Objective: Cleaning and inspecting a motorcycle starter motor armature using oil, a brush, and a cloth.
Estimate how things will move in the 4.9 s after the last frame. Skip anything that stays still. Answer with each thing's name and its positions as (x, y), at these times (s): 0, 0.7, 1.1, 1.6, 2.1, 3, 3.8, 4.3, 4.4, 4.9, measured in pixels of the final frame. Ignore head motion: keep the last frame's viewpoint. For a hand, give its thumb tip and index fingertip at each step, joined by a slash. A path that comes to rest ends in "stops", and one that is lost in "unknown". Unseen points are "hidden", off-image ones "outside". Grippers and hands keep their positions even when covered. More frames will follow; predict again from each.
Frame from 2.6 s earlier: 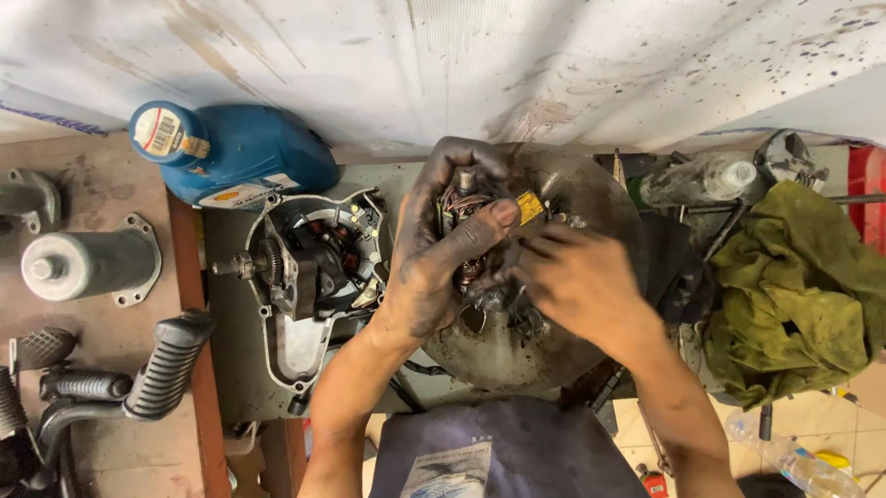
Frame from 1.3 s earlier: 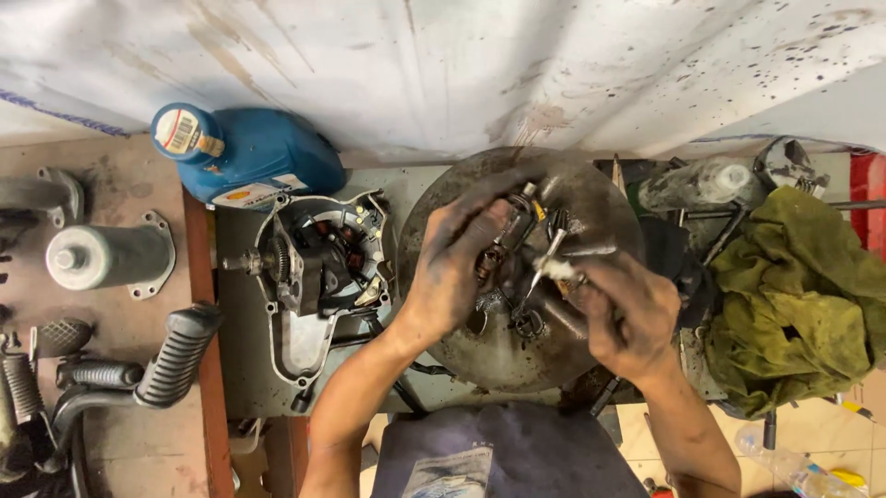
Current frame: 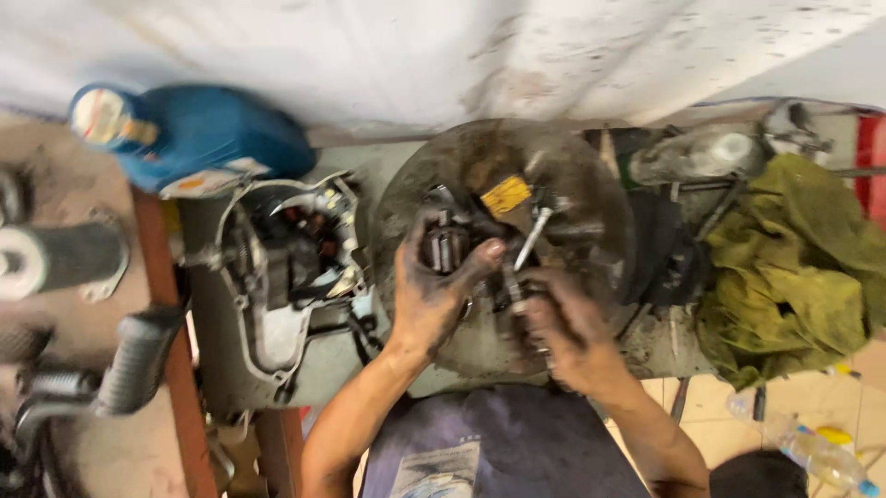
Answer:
starter motor armature: (446, 249) (474, 245) (437, 246) (421, 230) (469, 274) (475, 278) (474, 289) (475, 282) (470, 291) (474, 259)
grimy white toothbrush: (523, 315) (508, 337) (548, 303) (547, 257) (548, 277) (563, 298) (559, 268) (554, 302) (546, 311) (538, 297)
left hand: (496, 251)/(472, 226) (524, 247)/(499, 232) (480, 247)/(468, 227) (476, 235)/(449, 210) (456, 237)/(492, 211) (412, 235)/(501, 230) (464, 265)/(497, 235) (461, 262)/(484, 230) (467, 262)/(495, 228) (434, 232)/(446, 196)
right hand: (528, 311)/(516, 294) (554, 309)/(560, 294) (535, 308)/(542, 273) (570, 285)/(579, 260) (580, 305)/(578, 285) (606, 307)/(607, 292) (597, 311)/(595, 299) (584, 319)/(585, 302) (587, 323)/(589, 305) (549, 350)/(551, 313)

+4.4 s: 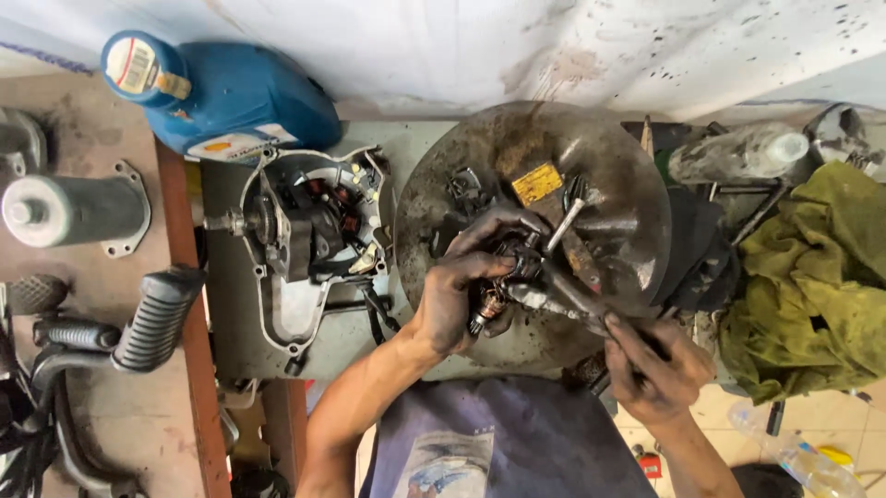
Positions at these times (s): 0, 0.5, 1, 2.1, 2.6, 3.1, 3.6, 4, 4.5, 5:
starter motor armature: (504, 285) (516, 253) (533, 256) (489, 213) (444, 210) (531, 245) (543, 263) (534, 275) stops
grimy white toothbrush: (574, 314) (566, 298) (576, 284) (611, 215) (635, 194) (812, 213) (782, 212) (724, 254) (764, 238) (785, 229)
left hand: (505, 255)/(537, 223) (478, 219)/(494, 183) (485, 174)/(512, 161) (442, 123)/(502, 123) (405, 135)/(448, 146) (519, 193)/(563, 171) (555, 219)/(601, 205) (576, 240)/(610, 230) (585, 261)/(612, 238) (596, 276)/(616, 258)
right hand: (615, 331)/(622, 314) (571, 354)/(577, 316) (583, 341)/(597, 306) (644, 235)/(652, 198) (670, 200)/(672, 167) (795, 233)/(863, 132) (840, 191)/(822, 188) (691, 268)/(705, 244) (711, 248)/(723, 229) (823, 212)/(845, 197)

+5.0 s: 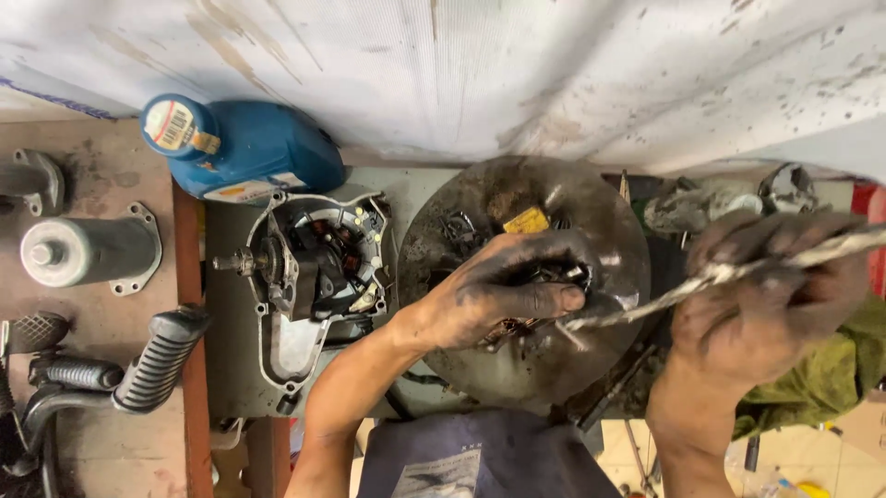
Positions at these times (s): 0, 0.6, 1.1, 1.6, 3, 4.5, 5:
grimy white toothbrush: (734, 271) (712, 281) (742, 273) (775, 293) (696, 291) (699, 295) (704, 311)
left hand: (581, 308)/(598, 292) (544, 290)/(589, 267) (550, 302)/(590, 284) (538, 306)/(585, 288) (530, 314)/(586, 289) (521, 283)/(566, 294) (513, 289)/(538, 287)
right hand: (761, 258)/(779, 245) (745, 272)/(741, 269) (785, 256)/(808, 234) (845, 283)/(849, 277) (672, 290)/(688, 293) (693, 303)/(694, 280) (686, 313)/(691, 290)

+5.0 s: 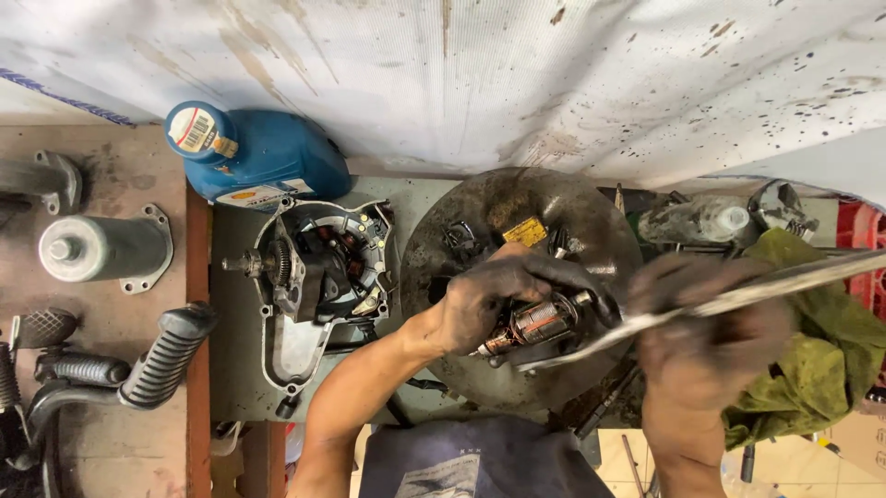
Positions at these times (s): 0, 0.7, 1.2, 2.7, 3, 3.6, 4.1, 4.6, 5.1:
starter motor armature: (537, 324) (529, 319) (527, 335) (531, 326) (527, 321) (532, 312) (527, 318) (528, 314) (527, 306)
grimy white toothbrush: (695, 310) (694, 296) (730, 299) (687, 288) (686, 280) (681, 296) (737, 277) (684, 286) (763, 291)
left hand: (514, 292)/(537, 291) (536, 310)/(589, 291) (532, 317)/(578, 304) (541, 307)/(583, 297) (544, 308)/(567, 297) (534, 289)/(566, 281) (539, 316)/(593, 290) (544, 316)/(593, 288) (509, 258)/(557, 268)
right hand: (678, 312)/(682, 291) (701, 299)/(705, 282) (783, 284)/(804, 272) (660, 303)/(661, 280) (662, 290)/(662, 284) (646, 309)/(659, 294) (778, 263)/(810, 242) (701, 287)/(673, 269) (840, 288)/(836, 275)

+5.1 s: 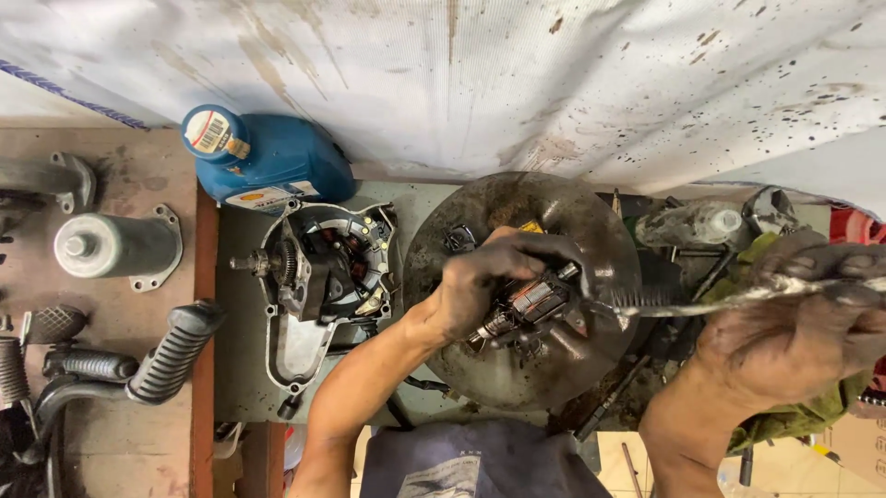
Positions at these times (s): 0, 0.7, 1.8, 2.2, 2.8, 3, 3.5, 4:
grimy white toothbrush: (761, 293) (687, 293) (730, 281) (690, 292) (689, 292) (736, 276) (748, 285) (683, 308)
left hand: (514, 257)/(560, 269) (538, 294)/(591, 276) (533, 308)/(584, 277) (531, 288)/(586, 274) (547, 310)/(592, 280) (541, 314)/(590, 285) (527, 317)/(580, 298) (531, 303)/(589, 293)
right hand: (836, 290)/(833, 278) (663, 308)/(675, 285) (777, 286)/(828, 262) (662, 300)/(677, 278) (684, 304)/(708, 280) (765, 272)/(791, 249) (774, 278)/(810, 264) (639, 317)/(660, 293)

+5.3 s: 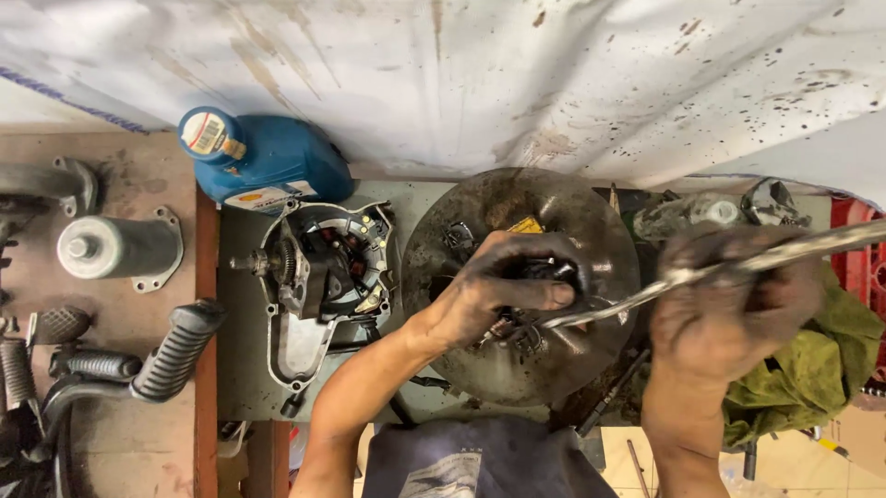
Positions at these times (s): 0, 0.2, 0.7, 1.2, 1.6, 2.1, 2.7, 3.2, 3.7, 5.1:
starter motor armature: (526, 307) (536, 303) (522, 276) (545, 283) (532, 279) (517, 281) (537, 296) (541, 293) (541, 296) (518, 275)
grimy white toothbrush: (713, 273) (690, 283) (796, 323) (637, 350) (578, 322) (593, 333) (599, 336) (599, 337) (600, 329) (637, 297)
left hand: (559, 292)/(584, 284) (499, 262)/(546, 278) (533, 317)/(563, 211) (553, 326)/(552, 227) (534, 310)/(535, 227) (514, 312)/(531, 236) (512, 332)/(531, 208) (560, 333)/(576, 264) (553, 331)/(557, 242) (553, 316)/(558, 231)
right hand: (726, 258)/(735, 240) (675, 284)/(665, 273) (788, 374)/(798, 358) (626, 369)/(646, 336) (595, 352)/(600, 316) (616, 348)/(612, 330) (621, 342)/(616, 322) (635, 335)/(624, 325) (633, 329)/(620, 314) (658, 325)/(658, 301)

